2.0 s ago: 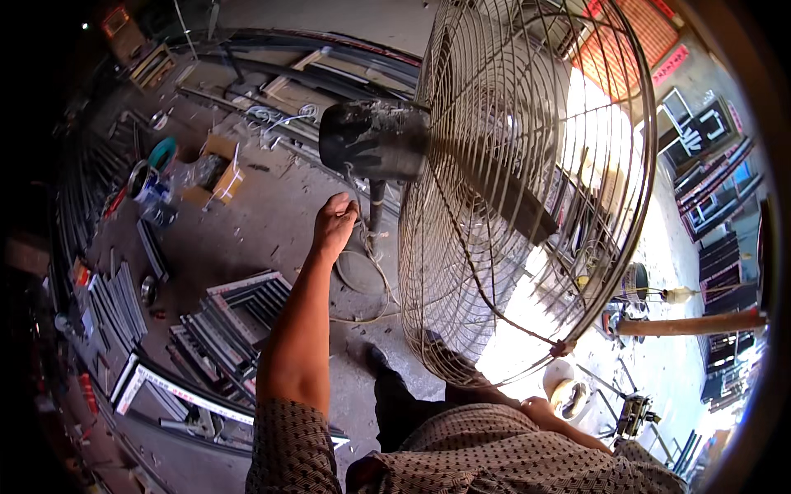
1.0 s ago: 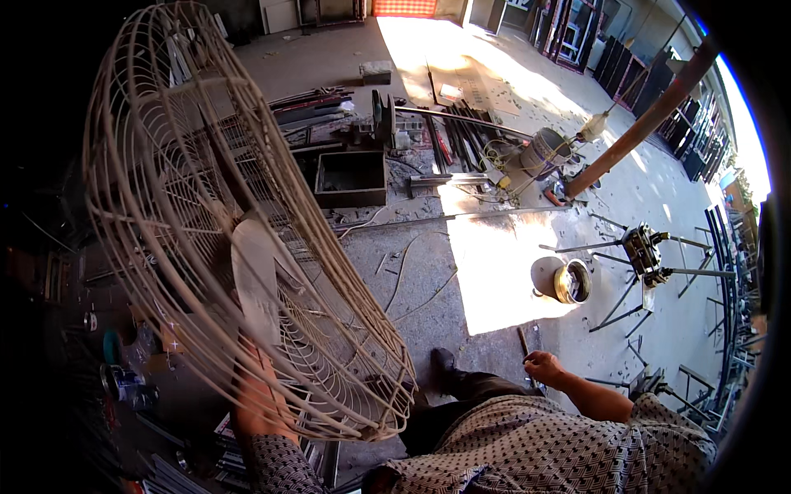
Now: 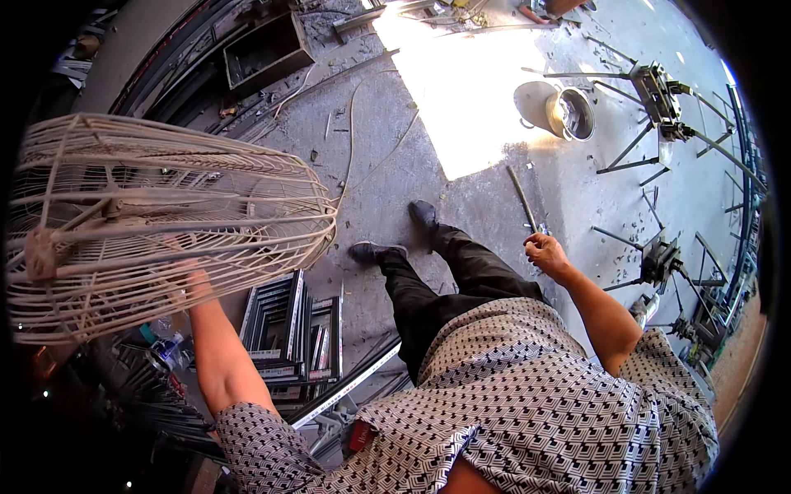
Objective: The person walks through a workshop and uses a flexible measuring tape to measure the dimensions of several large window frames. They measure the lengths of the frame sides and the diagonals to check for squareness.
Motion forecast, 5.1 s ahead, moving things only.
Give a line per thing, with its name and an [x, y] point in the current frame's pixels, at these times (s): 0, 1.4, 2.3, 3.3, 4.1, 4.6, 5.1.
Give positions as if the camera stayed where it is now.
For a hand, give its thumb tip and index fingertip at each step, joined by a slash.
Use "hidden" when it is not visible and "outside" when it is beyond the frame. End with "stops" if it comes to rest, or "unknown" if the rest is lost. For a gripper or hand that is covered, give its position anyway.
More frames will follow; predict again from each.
large pedestal fan with wire cage: [154, 228] [145, 303] [163, 308] [142, 279] [143, 284] [163, 256] [186, 239]
beige power cord with plug: [350, 167] [350, 167] [350, 167] [350, 167] [354, 203] [421, 219] [482, 207]
left hand: [156, 248]/[149, 256] [168, 298]/[161, 297] [149, 298]/[146, 304] [102, 328]/[103, 321] [112, 311]/[115, 318] [117, 283]/[127, 294] [145, 288]/[157, 295]
right hand: [528, 246]/[525, 248] [493, 231]/[493, 232] [489, 227]/[487, 229] [358, 219]/[350, 216] [390, 236]/[386, 237] [480, 217]/[475, 218] [541, 194]/[544, 193]

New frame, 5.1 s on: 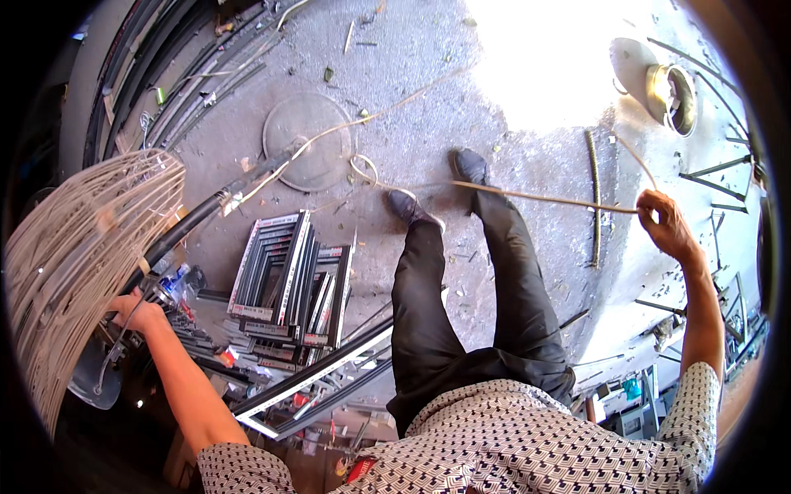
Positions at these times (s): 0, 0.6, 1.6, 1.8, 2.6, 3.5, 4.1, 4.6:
large pedestal fan with wire cage: [99, 266] [46, 324] stops
beige power cord with plug: [556, 200] hidden [447, 455] [426, 465] [423, 444] hidden hidden hidden
left hand: [96, 296]/[117, 287] [408, 263]/[441, 278] [317, 282]/[324, 282] [302, 288]/[309, 288] [337, 275]/[355, 296] [752, 192]/[743, 197] unknown
right hand: [641, 214]/[645, 214] [581, 470]/[606, 478] [734, 280]/[726, 268] [609, 299]/[617, 264] [469, 360]/[490, 346] [734, 222]/[709, 211] unknown

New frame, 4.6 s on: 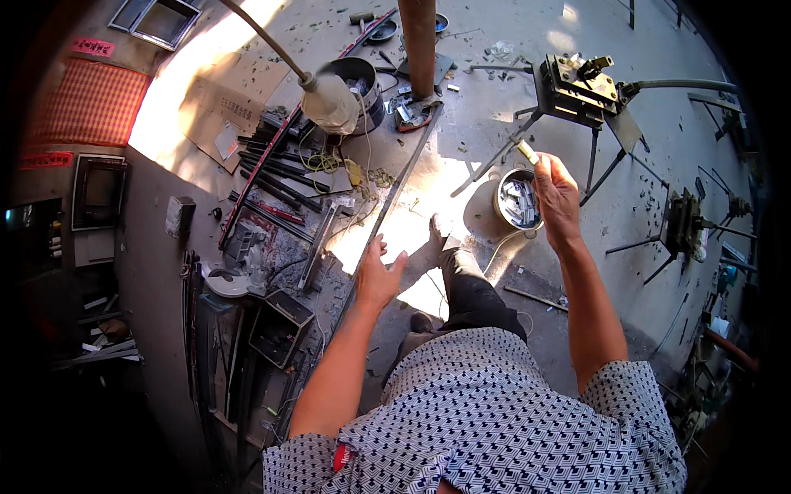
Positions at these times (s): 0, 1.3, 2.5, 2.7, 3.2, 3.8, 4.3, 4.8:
beige power cord with plug: [513, 228] [393, 164] [392, 172] [393, 169] [419, 172] stops
socket with plastic bottle cover: [331, 104] [326, 163] [345, 156] [350, 152] [339, 124] stops
left hand: [404, 256]/[379, 238] [292, 176]/[298, 174] [304, 175]/[317, 174] [332, 199]/[327, 175] [338, 236]/[326, 234] [359, 348]/[360, 346] [418, 392]/[426, 388] [432, 407]/[439, 401]
right hand: [538, 160]/[526, 158] [416, 144]/[412, 130] [415, 150]/[410, 139] [414, 150]/[406, 137] [451, 155]/[445, 145] [441, 266]/[444, 255] [380, 264]/[384, 261] [364, 302]/[367, 303]

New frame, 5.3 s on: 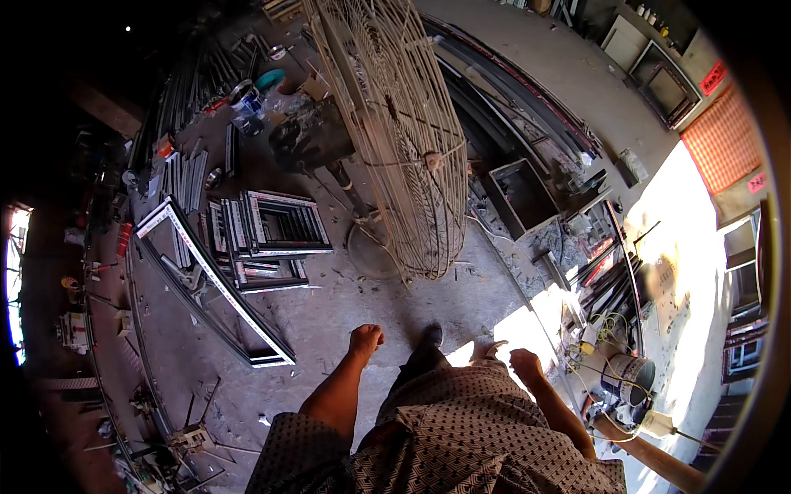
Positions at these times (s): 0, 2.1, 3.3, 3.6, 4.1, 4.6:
large pedestal fan with wire cage: [383, 136] [383, 136] [383, 136] [403, 138] [425, 142] [412, 163]
left hand: [382, 326]/[384, 332] [389, 324]/[388, 328] [274, 353]/[280, 355] [263, 381]/[269, 383] [246, 350]/[254, 354] [231, 324]/[238, 331]
right hand: [512, 357]/[510, 355] [514, 370]/[511, 372] [342, 250]/[349, 240] [338, 198]/[370, 187] [361, 171]/[368, 163] [344, 180]/[350, 170]

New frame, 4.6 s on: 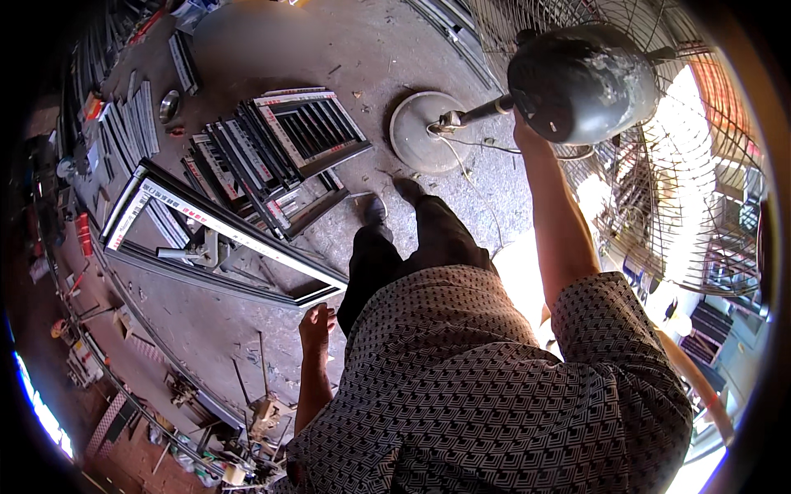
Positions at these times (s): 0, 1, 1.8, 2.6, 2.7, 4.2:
large pedestal fan with wire cage: [618, 111] [568, 321] [570, 311] [563, 312] stops
left hand: [323, 305]/[328, 306] [305, 334]/[308, 333] [293, 299]/[296, 300] [342, 305]/[340, 306] [338, 296]/[337, 296] [477, 357]/[473, 347]
right hand: [513, 94]/[519, 80] [481, 267]/[490, 243] [448, 281]/[463, 267] [434, 335]/[438, 323] [441, 348]/[444, 340] [475, 400]/[473, 395]

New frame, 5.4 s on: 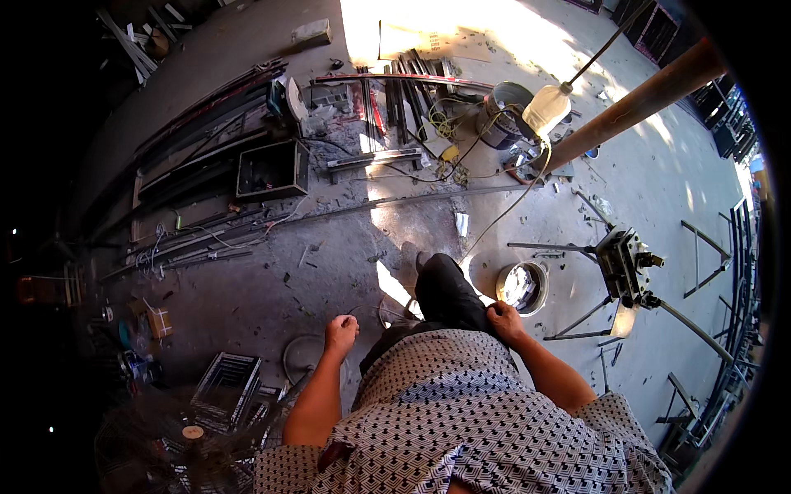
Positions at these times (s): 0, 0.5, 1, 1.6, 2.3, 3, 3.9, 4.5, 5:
left hand: [355, 318]/[358, 321] [340, 281]/[345, 288] [339, 222]/[339, 224] [310, 116]/[313, 122] [288, 60]/[291, 67] [317, 10]/[320, 15] [355, 25]/[350, 30] outside [367, 3]/[372, 10]
right hand: [491, 310]/[489, 311] [478, 225]/[477, 233] [464, 183]/[464, 189] [426, 115]/[430, 123] [400, 27]/[400, 36] outside outside outside [330, 40]/[326, 46]

